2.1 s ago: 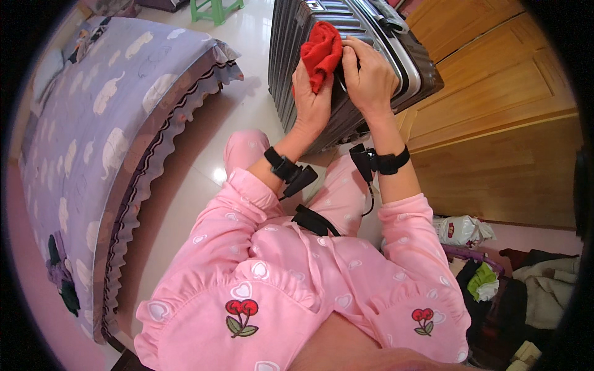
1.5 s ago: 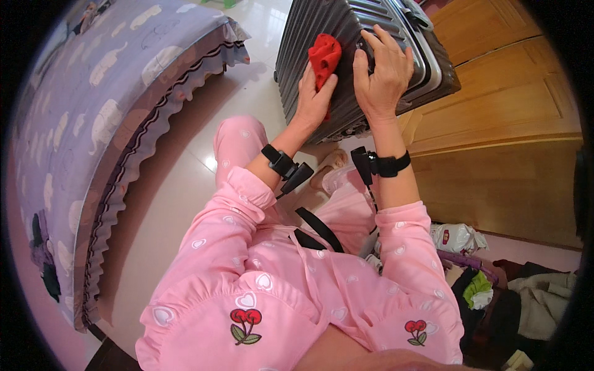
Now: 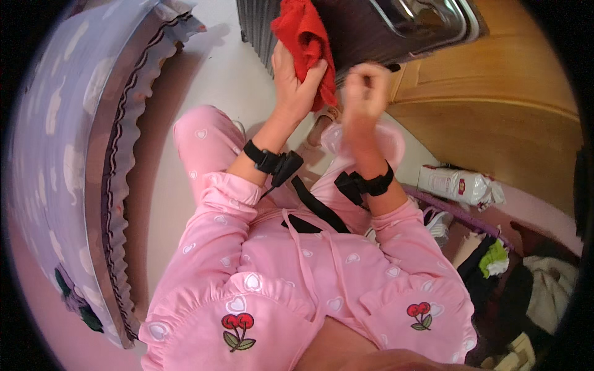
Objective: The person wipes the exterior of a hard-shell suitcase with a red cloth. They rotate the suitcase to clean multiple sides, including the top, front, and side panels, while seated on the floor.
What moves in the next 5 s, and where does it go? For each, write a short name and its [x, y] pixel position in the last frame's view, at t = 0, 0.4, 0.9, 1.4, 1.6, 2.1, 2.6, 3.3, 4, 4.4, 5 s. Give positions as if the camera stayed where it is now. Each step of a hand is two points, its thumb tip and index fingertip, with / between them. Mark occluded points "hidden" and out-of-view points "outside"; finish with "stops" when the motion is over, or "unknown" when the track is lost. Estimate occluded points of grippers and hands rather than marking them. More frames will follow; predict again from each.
red cloth: [304, 39] [333, 64] [289, 73] [240, 14] outside outside [281, 40] outside outside [261, 21] [266, 42]
left hand: [323, 62]/[304, 34] [292, 54]/[304, 40] [253, 48]/[274, 44] [248, 16]/[243, 8] [286, 12]/outside [280, 2]/outside [273, 11]/outside [285, 4]/outside outside [277, 23]/[269, 13] [278, 38]/[269, 29]
right hand: [333, 85]/[343, 65] [338, 95]/[363, 65] [303, 101]/[291, 78] [267, 49]/[270, 14] [259, 20]/outside [257, 25]/[258, 5] [265, 9]/[260, 1] [259, 25]/[258, 5] [259, 25]/[256, 10] [256, 26]/[252, 11] [270, 17]/[252, 14]

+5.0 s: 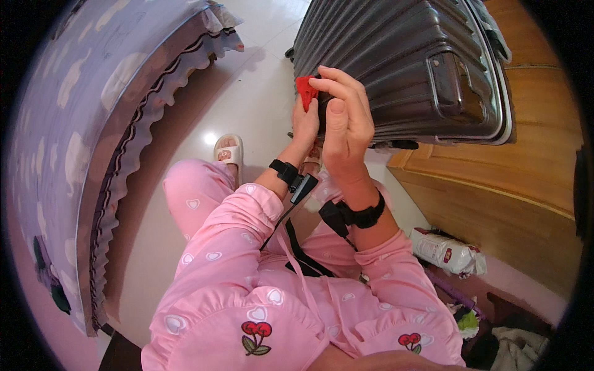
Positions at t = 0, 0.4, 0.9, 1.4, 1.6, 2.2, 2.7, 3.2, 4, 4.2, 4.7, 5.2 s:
red cloth: [306, 91] [336, 56] [331, 68] [375, 132] [424, 150] [325, 147] [395, 153] [328, 123] [442, 146] [393, 42] outside outside
gray hard-shell suitcase: [404, 70] [404, 70] [404, 70] [404, 70] [404, 70] [384, 106] [354, 97] [360, 82] [342, 64] [343, 59] [355, 32] [380, 28]
left hand: [319, 92]/[313, 77] [345, 93]/[330, 67] [333, 108]/[325, 91] [352, 141]/[379, 111] [417, 128]/[422, 61] [431, 83]/[472, 68] [402, 30]/outside [396, 7]/outside outside [384, 47]/[403, 10] outside [344, 45]/outside
right hand: [341, 98]/[319, 80] [334, 101]/[320, 86] [320, 115]/[315, 99] [349, 150]/[398, 118] [410, 155]/[451, 143] [333, 144]/[343, 132] [382, 164]/[406, 153] [342, 145]/[334, 123] [422, 160]/[444, 142] [387, 98]/[425, 59] [405, 41]/outside [447, 21]/outside

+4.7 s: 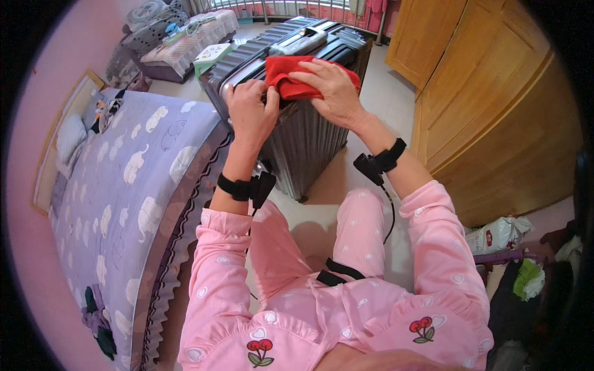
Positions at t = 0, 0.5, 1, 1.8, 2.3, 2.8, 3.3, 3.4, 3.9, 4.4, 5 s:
red cloth: [297, 77] [333, 44] [319, 51] [339, 77] [332, 136] [296, 111] [284, 117] [290, 117] [310, 76] [275, 90] [303, 82]
gray hard-shell suitcase: [292, 102] [300, 94] [300, 94] [313, 118] [334, 115] [329, 114] [330, 107] [330, 107] [334, 117] [331, 116] [340, 111]
left hand: [272, 88]/[270, 89] [295, 111]/[283, 73] [292, 110]/[285, 76] [279, 106]/[290, 75] [286, 75]/[299, 55] [284, 79]/[282, 59] [284, 106]/[293, 104] [285, 103]/[293, 102] [333, 87]/[301, 66] [295, 86]/[260, 81] [328, 89]/[304, 63]
right hand: [316, 92]/[296, 73] [345, 60]/[336, 41] [328, 70]/[325, 49] [347, 104]/[343, 83] [330, 151]/[322, 147] [309, 117]/[293, 111] [289, 124]/[285, 107] [298, 109]/[291, 89] [329, 83]/[322, 59] [333, 91]/[321, 61] [352, 98]/[355, 63]

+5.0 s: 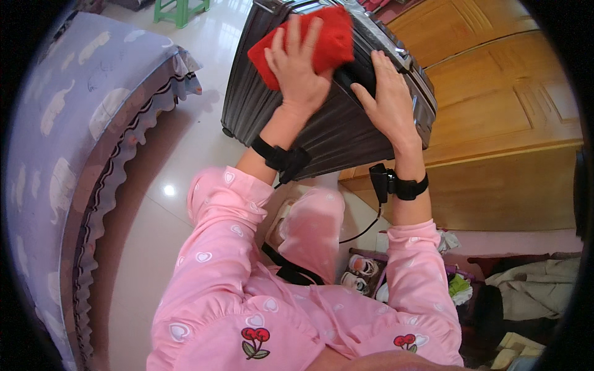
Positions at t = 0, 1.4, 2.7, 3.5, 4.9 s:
red cloth: [310, 45] [360, 74] [339, 75] [332, 59] [325, 86]
gray hard-shell suitcase: [329, 93] [362, 95] [366, 107] [351, 99] [353, 94]
left hand: [332, 64]/[328, 25] [369, 90]/[382, 64] [336, 92]/[343, 59] [334, 70]/[345, 48] [332, 103]/[323, 66]
right hand: [354, 86]/[377, 52] [370, 110]/[390, 82] [377, 93]/[375, 75] [381, 83]/[379, 67] [377, 84]/[375, 67]

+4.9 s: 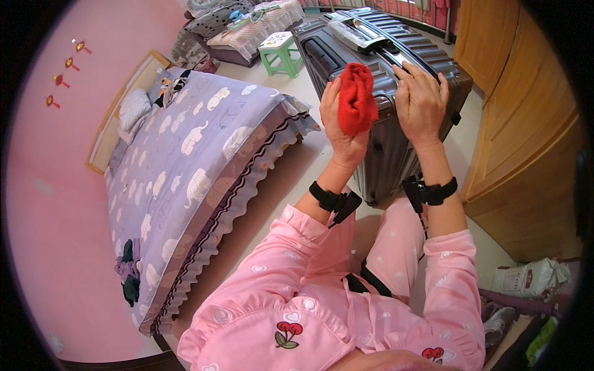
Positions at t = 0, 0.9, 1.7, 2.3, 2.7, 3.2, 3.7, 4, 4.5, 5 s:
red cloth: [356, 98] [364, 111] [353, 109] [311, 113] [308, 71] [308, 97] [301, 86] [313, 122] [331, 97] [356, 86]
gray hard-shell suitcase: [385, 97] [385, 97] [380, 97] [382, 102] [380, 100] [383, 97] [384, 100] [385, 101] [392, 100] [397, 92]
left hand: [371, 111]/[345, 84] [381, 124]/[374, 95] [372, 122]/[364, 93] [317, 108]/[317, 102] [307, 76]/[309, 67] [321, 105]/[317, 94] [308, 94]/[310, 86] [312, 116]/[318, 113] [359, 105]/[346, 72] [394, 99]/[386, 64]
right hand: [401, 81]/[397, 68] [389, 89]/[389, 72] [389, 77]/[388, 61] [378, 85]/[381, 67] [377, 86]/[381, 69] [379, 87]/[381, 70] [367, 92]/[372, 73] [365, 96]/[369, 75] [397, 83]/[404, 66] [399, 84]/[408, 66]

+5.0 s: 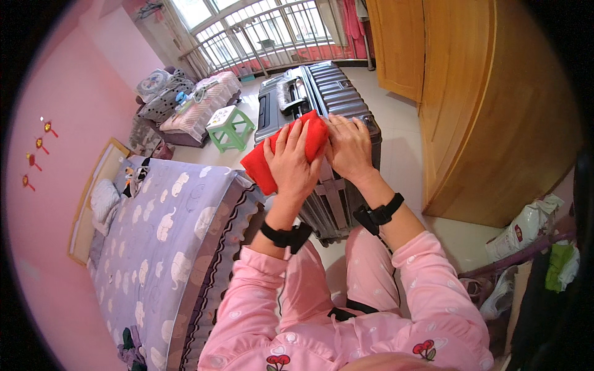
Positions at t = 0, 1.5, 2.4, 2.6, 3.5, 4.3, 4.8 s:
red cloth: [286, 151] [256, 135] [289, 175] [259, 150] [273, 172] [283, 189] [282, 183]
gray hard-shell suitcase: [320, 144] [305, 142] [305, 151] [303, 151] [289, 155] [279, 178] [287, 182]
left hand: [319, 150]/[305, 124] [280, 130]/[266, 115] [291, 176]/[279, 167] [270, 149]/[253, 144] [280, 169]/[269, 168] [293, 189]/[281, 187] [294, 189]/[281, 182]
right hand: [320, 137]/[324, 118] [306, 128]/[309, 109] [295, 129]/[293, 110] [295, 129]/[293, 111] [286, 137]/[281, 126] [260, 147]/[259, 138] [260, 154]/[257, 141]

